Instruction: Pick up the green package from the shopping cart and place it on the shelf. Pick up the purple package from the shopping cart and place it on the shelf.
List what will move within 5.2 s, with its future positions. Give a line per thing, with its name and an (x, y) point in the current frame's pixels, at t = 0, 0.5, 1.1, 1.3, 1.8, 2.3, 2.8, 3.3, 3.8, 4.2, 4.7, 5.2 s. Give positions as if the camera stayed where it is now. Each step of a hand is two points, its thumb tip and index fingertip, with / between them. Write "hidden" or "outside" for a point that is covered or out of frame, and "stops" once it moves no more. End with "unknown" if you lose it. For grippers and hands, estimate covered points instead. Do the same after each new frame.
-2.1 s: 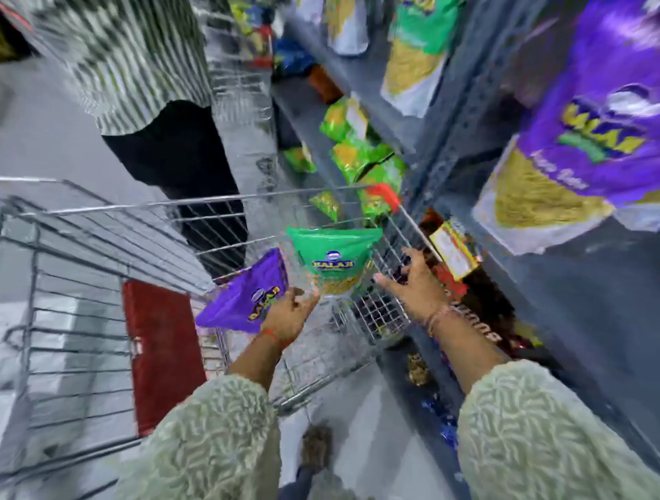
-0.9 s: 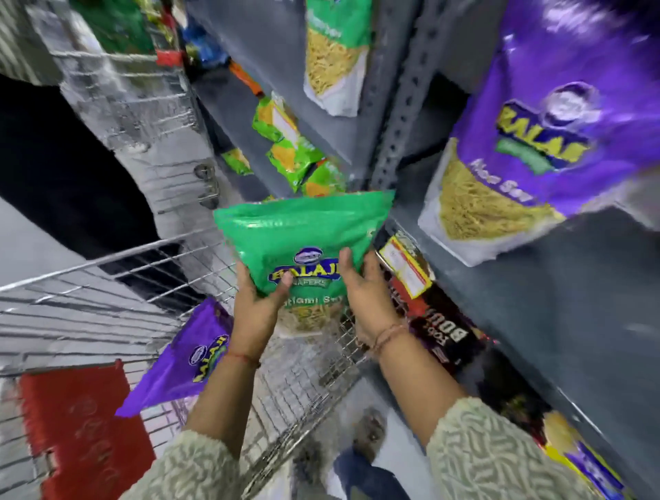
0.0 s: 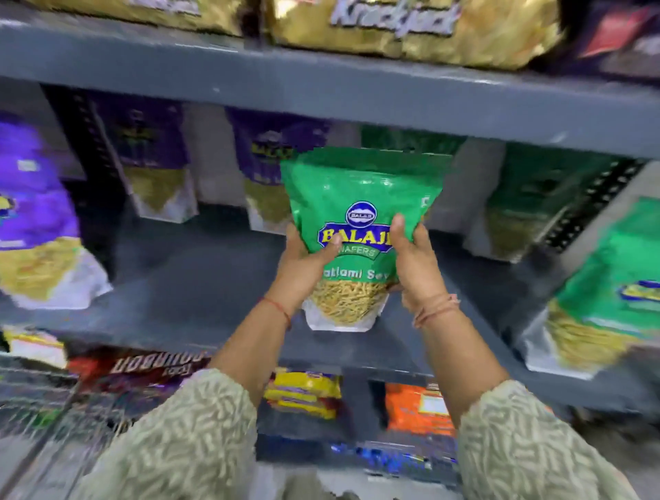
green Balaji Ratlami Sev pouch: (357, 239) (429, 234) (422, 236) stops
purple Balaji Aloo Sev pouch: (0, 0) (0, 0) (0, 0) (0, 0) (0, 0) (0, 0) outside outside outside (75, 283) (260, 220) (258, 214)
left hand: (346, 236)/(324, 218) (414, 228)/(385, 217) (389, 306)/(377, 284) (383, 306)/(376, 285) (340, 323)/(314, 288) outside outside outside outside outside (226, 262)/(218, 218) (232, 259)/(223, 226)
right hand: (389, 206)/(387, 210) (459, 209)/(451, 219) (409, 312)/(423, 297) (411, 312)/(423, 296) (369, 342)/(408, 315) outside outside outside outside (70, 276)/(78, 279) (278, 221)/(282, 220) (270, 244)/(288, 228)

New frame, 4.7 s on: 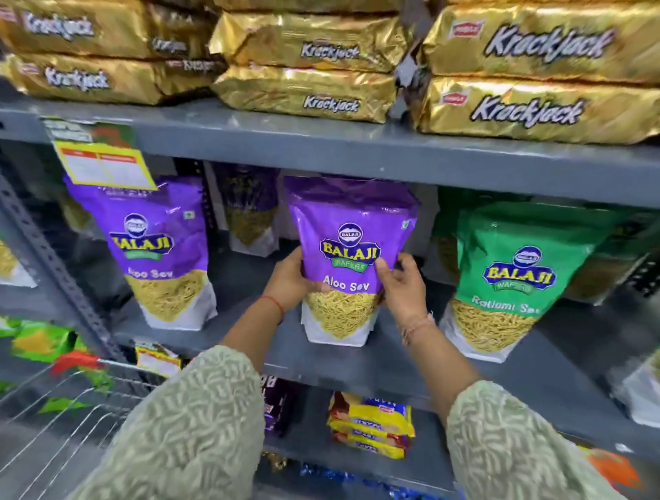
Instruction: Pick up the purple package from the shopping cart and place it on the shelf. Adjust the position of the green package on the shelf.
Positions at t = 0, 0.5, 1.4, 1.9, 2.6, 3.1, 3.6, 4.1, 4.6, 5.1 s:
green Balaji Ratlami Sev pouch: (516, 278) (516, 278) (516, 278) (516, 278) (516, 278) (516, 278) (516, 278) (502, 289) (504, 304) (520, 310)
purple Balaji Aloo Sev pouch: (348, 258) (344, 249) (339, 270) (338, 276) (338, 277) (338, 277) (306, 277) stops
left hand: (333, 296)/(322, 257) (327, 293)/(316, 263) (317, 343)/(302, 311) (297, 305)/(306, 298) (310, 303)/(304, 273) (317, 354)/(307, 315) (441, 393)/(420, 358) (487, 365)/(457, 327) (479, 377)/(455, 339) (468, 251)/(475, 244)
right hand: (376, 261)/(382, 260) (361, 280)/(378, 266) (340, 343)/(362, 328) (338, 350)/(359, 336) (337, 351)/(359, 336) (336, 351)/(360, 338) (493, 357)/(525, 355) (491, 369)/(502, 346) (493, 384)/(508, 359) (492, 385)/(507, 359)

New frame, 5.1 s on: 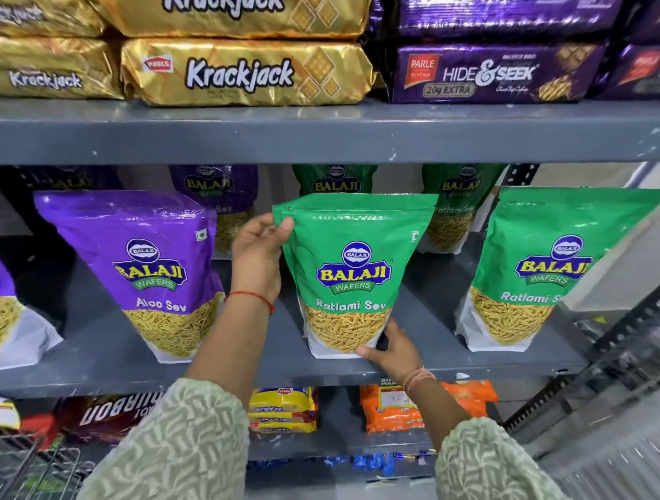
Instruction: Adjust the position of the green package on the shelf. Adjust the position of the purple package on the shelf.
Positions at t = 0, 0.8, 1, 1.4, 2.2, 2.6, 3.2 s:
green Balaji Ratlami Sev pouch: (353, 274) (328, 275) (328, 275) (328, 275) (328, 275) hidden hidden
green Balaji Ratlami Sev pouch: (547, 270) (547, 270) (524, 267) (523, 267) hidden hidden hidden
purple Balaji Aloo Sev pouch: (21, 325) (21, 325) (21, 325) (21, 325) (21, 325) outside outside
left hand: (291, 226)/(290, 218) (467, 355)/(436, 320) (486, 343)/(454, 307) (486, 341)/(450, 306) (26, 378)/(28, 375) outside (1, 355)/outside
right hand: (351, 348)/(369, 320) (515, 357)/(544, 349) (515, 340)/(524, 310) (510, 342)/(522, 312) (61, 424)/(106, 375) (15, 361)/(59, 315) (13, 369)/(62, 321)

